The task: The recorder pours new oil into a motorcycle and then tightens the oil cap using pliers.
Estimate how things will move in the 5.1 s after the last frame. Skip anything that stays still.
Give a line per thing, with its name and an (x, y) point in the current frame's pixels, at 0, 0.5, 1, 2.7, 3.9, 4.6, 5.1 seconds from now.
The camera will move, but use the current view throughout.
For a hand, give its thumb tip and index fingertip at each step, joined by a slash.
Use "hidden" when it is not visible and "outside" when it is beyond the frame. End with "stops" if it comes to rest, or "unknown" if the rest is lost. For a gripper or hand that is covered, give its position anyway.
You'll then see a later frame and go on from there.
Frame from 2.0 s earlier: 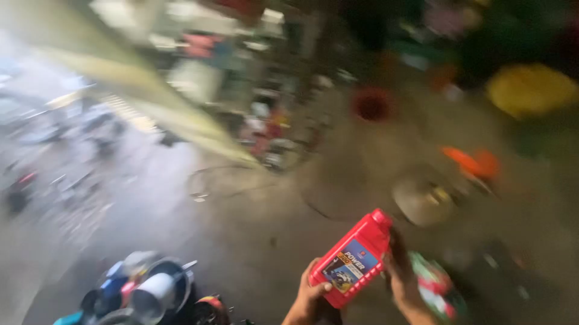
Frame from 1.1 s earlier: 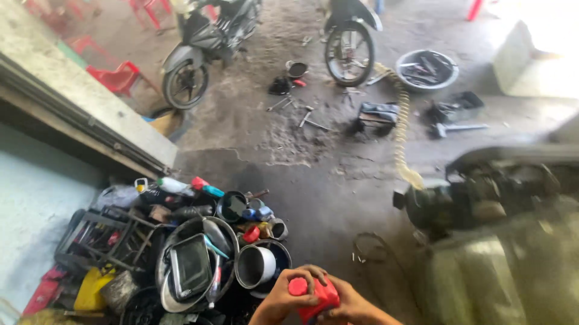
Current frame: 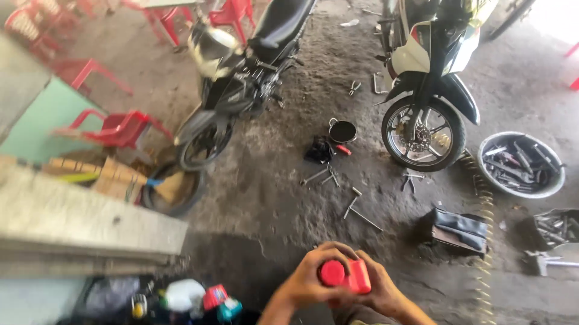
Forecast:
red motor oil bottle: (351, 278) (311, 119) (290, 33) outside outside outside outside
red bottle cap: (332, 273) (294, 106) (276, 13) hidden hidden hidden hidden
left hand: (345, 281)/(339, 263) (307, 112)/(308, 102) (283, 19)/(287, 12) outside outside outside outside
right hand: (341, 295)/(342, 252) (310, 139)/(312, 115) (289, 56)/(295, 42) outside outside outside outside

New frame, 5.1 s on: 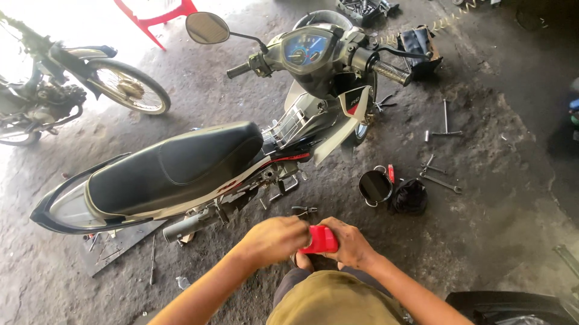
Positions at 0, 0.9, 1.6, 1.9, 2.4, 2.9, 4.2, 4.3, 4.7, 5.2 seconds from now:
red motor oil bottle: (320, 240) (302, 236) (323, 213) (321, 197) (292, 194) (279, 197) (285, 215) (286, 214) (294, 197) (296, 194)
left hand: (298, 244)/(302, 240) (288, 240)/(291, 233) (288, 217)/(287, 215) (291, 217)/(289, 217) (268, 188)/(267, 186) (261, 198)/(262, 190) (268, 176)/(267, 173) stops
right hand: (318, 254)/(320, 226) (306, 244)/(308, 223) (321, 223)/(323, 200) (319, 203)/(317, 183) (289, 199)/(290, 183) (276, 201)/(277, 187) (291, 217)/(281, 204) (292, 216)/(284, 203) (297, 201)/(293, 189) (298, 202)/(294, 181)

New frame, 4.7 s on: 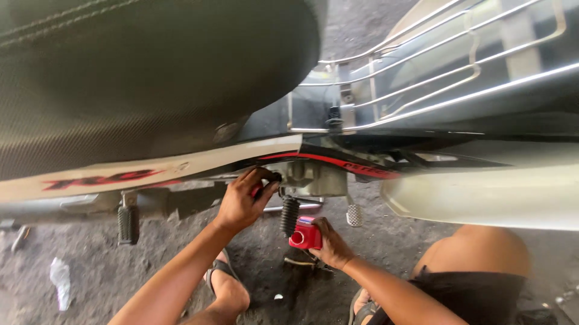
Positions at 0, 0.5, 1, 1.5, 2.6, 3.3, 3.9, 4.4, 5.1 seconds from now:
red bottle cap: (256, 191) (258, 194) (255, 194) (251, 191) hidden (263, 219) hidden hidden hidden
black oil cap with dipstick: (335, 116) (335, 116) (335, 116) (365, 149) (299, 215) (294, 213) (295, 214) (301, 216) (301, 222)
left hand: (276, 185)/(272, 176) (276, 189)/(274, 179) (275, 191)/(274, 181) (272, 185)/(272, 177) (264, 185)/(262, 177) (287, 228)/(292, 208) (287, 226)/(286, 216) (290, 222)/(292, 211) (293, 224)/(296, 215)
right hand: (309, 248)/(312, 221) (310, 256)/(321, 210) (342, 146)/(353, 132) (349, 141)/(366, 138) (295, 231)/(302, 210) (303, 220)/(300, 206) (301, 227)/(300, 205) (300, 227)/(306, 218) (304, 227)/(306, 217)

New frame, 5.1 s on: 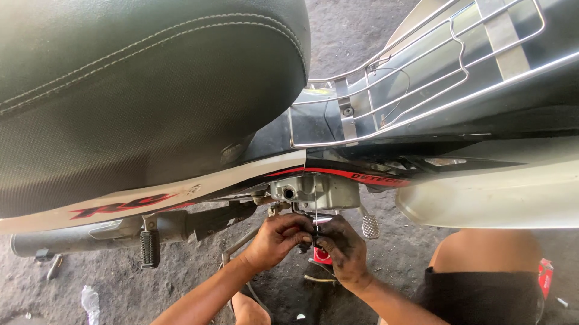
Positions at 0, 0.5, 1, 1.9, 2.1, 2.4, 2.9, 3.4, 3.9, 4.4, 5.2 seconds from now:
red motor oil bottle: (322, 255) (322, 255) (322, 255) (322, 255) (322, 255) (322, 255) (322, 255) (322, 255) (329, 249) (322, 266) (267, 255)
black oil cap with dipstick: (317, 236) (317, 234) (316, 238) (318, 234) (318, 233) (319, 233) (342, 151) (335, 132) stops
left hand: (308, 238)/(311, 229) (310, 238)/(311, 228) (307, 244)/(306, 234) (306, 245)/(309, 234) (308, 243)/(307, 233) (308, 240)/(308, 232) (307, 228)/(306, 205) (279, 206)/(285, 191) (275, 209)/(272, 205) (269, 223)/(264, 221) (247, 223)/(258, 216)
right hand: (320, 240)/(321, 231) (323, 238)/(325, 230) (321, 245)/(327, 237) (323, 243)/(330, 234) (320, 244)/(328, 234) (320, 245)/(328, 235) (334, 152)/(344, 141) (334, 170)/(339, 155) (330, 274)/(339, 228) (332, 277)/(329, 251) (265, 267)/(282, 223)

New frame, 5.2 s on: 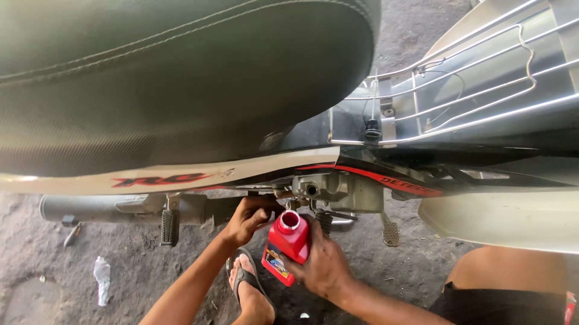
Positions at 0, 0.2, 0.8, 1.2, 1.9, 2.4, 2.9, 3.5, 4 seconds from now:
red motor oil bottle: (285, 247) (285, 242) (288, 237) (288, 236) (287, 237) (287, 240) stops
left hand: (267, 213)/(278, 208) (272, 219)/(277, 205) (288, 224)/(291, 209) (292, 222)/(291, 192) stops
right hand: (282, 259)/(303, 218) (281, 251)/(301, 209) (287, 234)/(307, 204) (288, 231)/(309, 202) stops

